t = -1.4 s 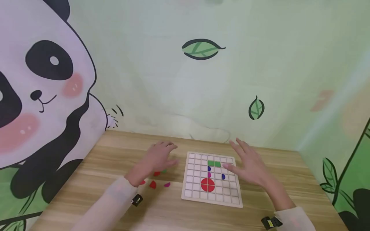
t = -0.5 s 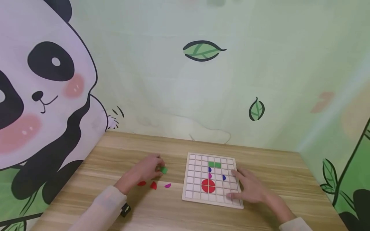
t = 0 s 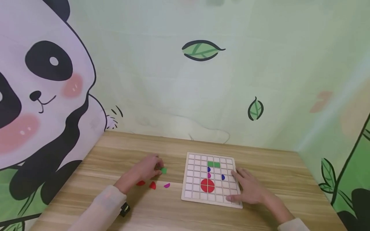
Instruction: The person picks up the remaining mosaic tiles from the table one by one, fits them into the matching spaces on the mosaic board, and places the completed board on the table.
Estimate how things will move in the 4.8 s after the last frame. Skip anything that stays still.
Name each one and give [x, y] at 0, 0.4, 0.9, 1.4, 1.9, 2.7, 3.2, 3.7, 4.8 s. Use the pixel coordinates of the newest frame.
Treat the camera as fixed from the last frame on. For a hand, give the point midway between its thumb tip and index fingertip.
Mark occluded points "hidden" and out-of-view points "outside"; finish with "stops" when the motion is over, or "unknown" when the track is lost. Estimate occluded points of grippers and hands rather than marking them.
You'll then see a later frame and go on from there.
green square tile: [164, 171] [164, 170] [163, 170] [166, 170] [170, 170] [193, 162] [214, 162] [223, 163] [224, 166]
left hand: [162, 167] [163, 166] [163, 165] [165, 166] [169, 164] [192, 156] [211, 155] [219, 158] [220, 161]

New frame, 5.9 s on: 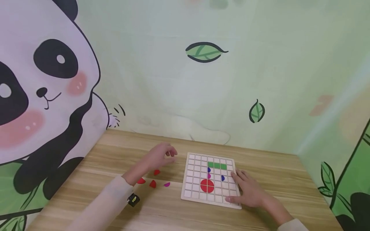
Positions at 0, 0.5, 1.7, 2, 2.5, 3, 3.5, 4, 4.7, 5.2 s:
magenta semicircle tile: [167, 185] [169, 184] [172, 183] [184, 179] [210, 169] [223, 171] stops
left hand: [176, 155] [168, 178] [171, 179] [183, 174] [208, 162] [219, 164] [219, 166] [219, 166] [208, 161] [184, 151]

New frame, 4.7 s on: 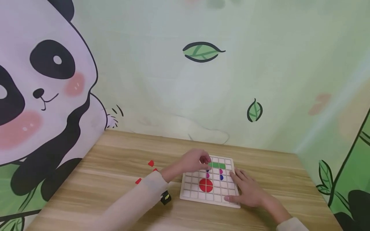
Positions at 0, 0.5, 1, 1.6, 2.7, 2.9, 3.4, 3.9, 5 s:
red quarter-circle tile: [151, 164] [151, 164] [151, 164] [153, 163] [175, 166] [182, 168] [197, 173] [203, 174] [218, 177]
left hand: [207, 161] [183, 151] [161, 154] [154, 160] [174, 161] [182, 162] [193, 167] [201, 168] [214, 171]

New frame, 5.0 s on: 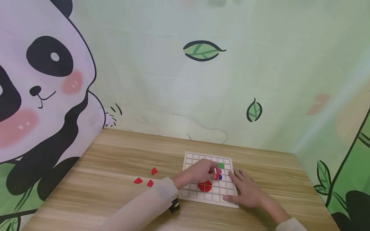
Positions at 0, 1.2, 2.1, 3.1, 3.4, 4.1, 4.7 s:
red quarter-circle tile: [154, 171] [154, 171] [154, 171] [154, 171] [155, 170] [155, 170] [167, 167]
left hand: [213, 171] [212, 176] [202, 167] [157, 166] [156, 166] [156, 166] [167, 165]

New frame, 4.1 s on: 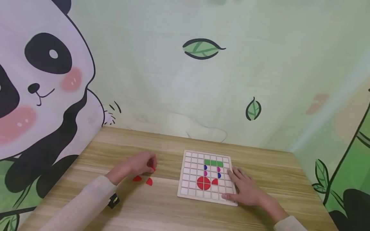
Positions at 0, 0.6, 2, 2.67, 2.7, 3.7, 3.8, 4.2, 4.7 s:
red quarter-circle tile: [154, 169] [166, 165] [207, 172] [219, 179] [219, 179] [222, 182] stops
left hand: [155, 165] [166, 163] [205, 167] [215, 172] [216, 173] [218, 175] stops

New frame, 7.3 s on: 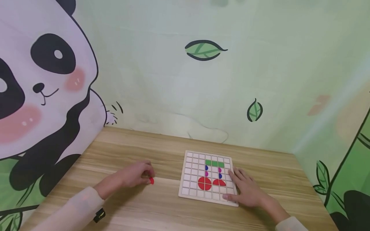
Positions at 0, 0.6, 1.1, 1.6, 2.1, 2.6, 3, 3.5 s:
red quarter-circle tile: [151, 181] [153, 180] [174, 177] [192, 178] [206, 184] [216, 186] stops
left hand: [153, 175] [155, 174] [172, 171] [191, 173] [203, 178] [210, 178] [210, 180] [211, 182]

